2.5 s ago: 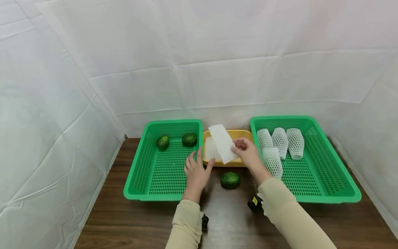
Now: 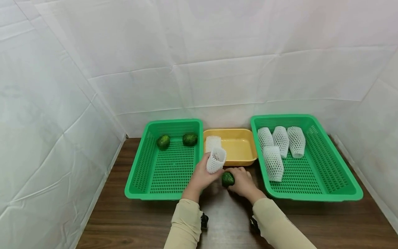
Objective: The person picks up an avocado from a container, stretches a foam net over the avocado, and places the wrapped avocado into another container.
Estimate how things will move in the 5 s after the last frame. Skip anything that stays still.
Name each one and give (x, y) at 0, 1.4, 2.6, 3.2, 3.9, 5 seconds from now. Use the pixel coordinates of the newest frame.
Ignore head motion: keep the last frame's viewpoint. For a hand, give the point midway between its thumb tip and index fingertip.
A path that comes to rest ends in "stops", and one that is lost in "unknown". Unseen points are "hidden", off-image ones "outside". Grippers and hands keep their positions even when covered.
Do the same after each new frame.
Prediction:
white foam net sleeve: (216, 160) (213, 165) (212, 165) (212, 169) (212, 171) (218, 161)
green avocado: (228, 179) (218, 150) (214, 159) (212, 160) (212, 165) (218, 156)
left hand: (221, 160) (220, 158) (219, 156) (214, 152) stops
right hand: (227, 176) (218, 148) (221, 153) (218, 152) (217, 157) (222, 152)

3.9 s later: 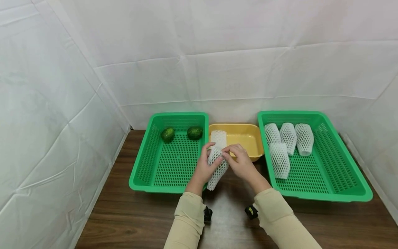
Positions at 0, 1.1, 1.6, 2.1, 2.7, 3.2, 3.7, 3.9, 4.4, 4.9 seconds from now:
white foam net sleeve: (217, 167) (224, 157) (262, 135) (304, 156) (299, 158) (296, 160) stops
green avocado: (218, 160) (224, 152) (262, 131) (302, 151) (298, 153) (295, 156) stops
left hand: (219, 149) (218, 147) (217, 146) (219, 147) (219, 147) (219, 147) (220, 147) (220, 148) (223, 152) (184, 114)
right hand: (223, 152) (227, 148) (264, 129) (303, 148) unknown

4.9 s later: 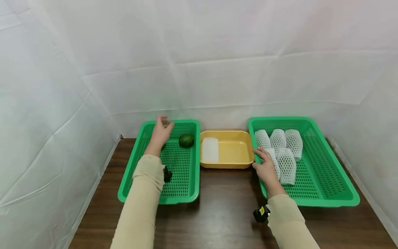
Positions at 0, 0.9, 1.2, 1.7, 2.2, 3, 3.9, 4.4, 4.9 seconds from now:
green avocado: (160, 144) (163, 145) (166, 155) (170, 159) (187, 150) (214, 168) (229, 174) (229, 177) (229, 183)
left hand: (174, 121) (167, 144) (170, 154) (174, 156) (191, 150) (216, 165) (229, 171) (229, 173) (229, 180)

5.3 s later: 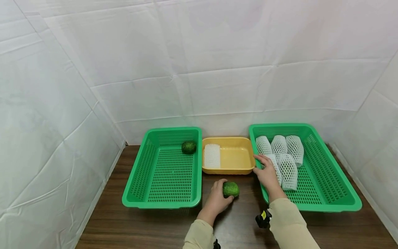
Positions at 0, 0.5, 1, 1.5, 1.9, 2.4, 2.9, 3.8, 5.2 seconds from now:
white foam net sleeve: (212, 156) (212, 156) (212, 156) (212, 156) (212, 156) (212, 156) (212, 156) (210, 153) (209, 167)
left hand: (230, 186) (231, 186) (231, 185) (235, 181) (206, 166) (202, 168) (202, 168) (202, 168) (211, 166)

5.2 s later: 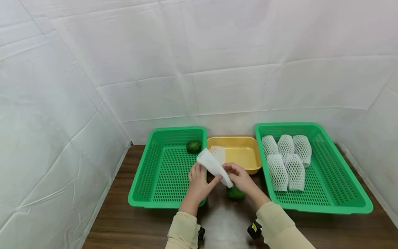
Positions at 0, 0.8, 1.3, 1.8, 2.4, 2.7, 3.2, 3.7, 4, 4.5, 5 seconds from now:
green avocado: (236, 192) (236, 192) (236, 192) (233, 190) (233, 188) (233, 181) (231, 156) (221, 162) (220, 163) (217, 167) (216, 171)
white foam net sleeve: (215, 167) (226, 171) (219, 177) (217, 178) (215, 176) (215, 176) (216, 176) (216, 180) (216, 182) stops
left hand: (216, 166) (219, 170) stops
right hand: (225, 169) (237, 165) (228, 173) (232, 186) (232, 186) (232, 179) (236, 154) (222, 159) (221, 161) (217, 165) (217, 166)

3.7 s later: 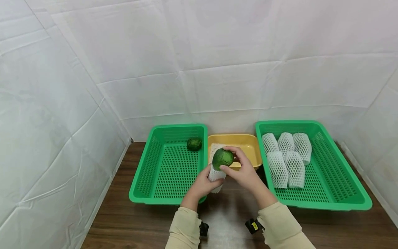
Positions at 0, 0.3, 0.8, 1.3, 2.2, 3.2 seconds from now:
green avocado: (223, 159) (221, 160) (218, 164) (217, 168) (218, 166) (215, 172)
left hand: (224, 170) (224, 169) (224, 168) (223, 167) (218, 162) (220, 165)
right hand: (223, 156) (222, 158) (217, 162) (218, 163) (220, 165) (218, 167)

